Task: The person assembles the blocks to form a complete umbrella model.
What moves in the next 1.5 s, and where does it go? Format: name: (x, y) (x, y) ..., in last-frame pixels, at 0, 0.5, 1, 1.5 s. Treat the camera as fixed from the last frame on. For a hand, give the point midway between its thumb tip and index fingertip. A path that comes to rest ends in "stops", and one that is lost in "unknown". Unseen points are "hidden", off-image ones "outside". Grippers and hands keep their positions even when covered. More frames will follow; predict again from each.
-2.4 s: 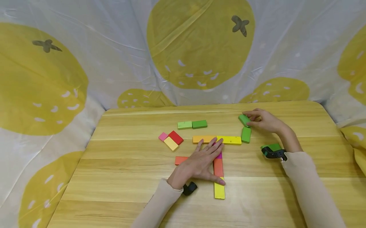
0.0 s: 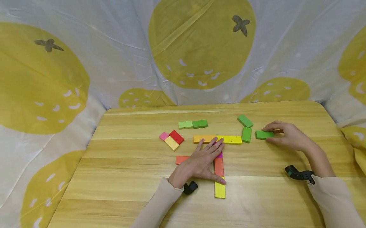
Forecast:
green block: (265, 135) (264, 123) (236, 109) (231, 112)
right hand: (262, 136) (261, 124) (232, 110) (227, 112)

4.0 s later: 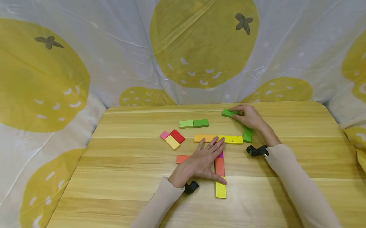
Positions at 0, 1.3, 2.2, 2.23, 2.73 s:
right hand: (227, 113) (239, 119) (228, 113) stops

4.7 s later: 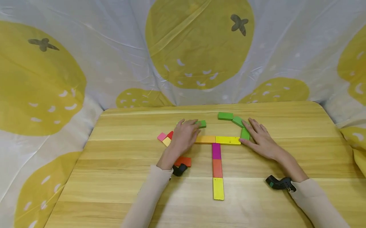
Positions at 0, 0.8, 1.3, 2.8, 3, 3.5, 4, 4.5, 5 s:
green block: (200, 124) (205, 119) (210, 116) stops
light green block: hidden hidden hidden (187, 125) (185, 126) (186, 123) (197, 121) stops
left hand: (200, 129) (201, 121) (206, 118) (188, 121) (181, 125) (183, 124) (194, 123) stops

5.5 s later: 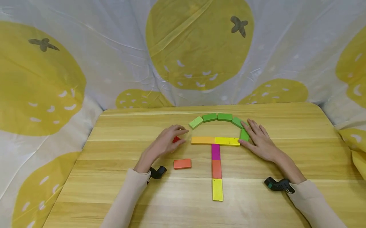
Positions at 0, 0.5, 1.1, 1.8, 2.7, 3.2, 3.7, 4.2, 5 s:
orange block: (182, 164) (183, 165) (186, 167) (188, 137) (188, 133) stops
left hand: (184, 137) (181, 167) (183, 168) (184, 141) (184, 134) stops

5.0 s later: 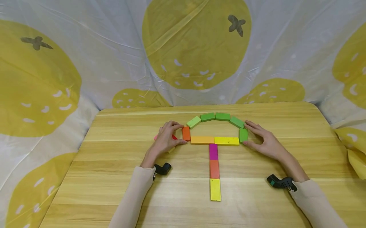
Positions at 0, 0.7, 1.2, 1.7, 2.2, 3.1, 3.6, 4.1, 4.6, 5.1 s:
left hand: (182, 134) (182, 134) (182, 135) (182, 135) (182, 135) (182, 135) (182, 135) (183, 133) (214, 172) (216, 173)
right hand: (241, 133) (243, 137) (243, 137) (243, 136) (243, 136) (243, 136) (243, 134) (232, 128) stops

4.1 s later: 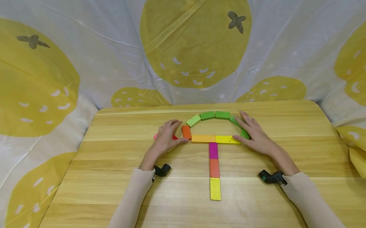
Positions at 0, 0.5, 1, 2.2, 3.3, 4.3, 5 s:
red block: (174, 137) (174, 137) (174, 137) (174, 137) (172, 139) (198, 185) (199, 191)
left hand: (183, 132) (214, 171) (216, 173) (212, 164) (170, 140) (196, 186) (192, 190)

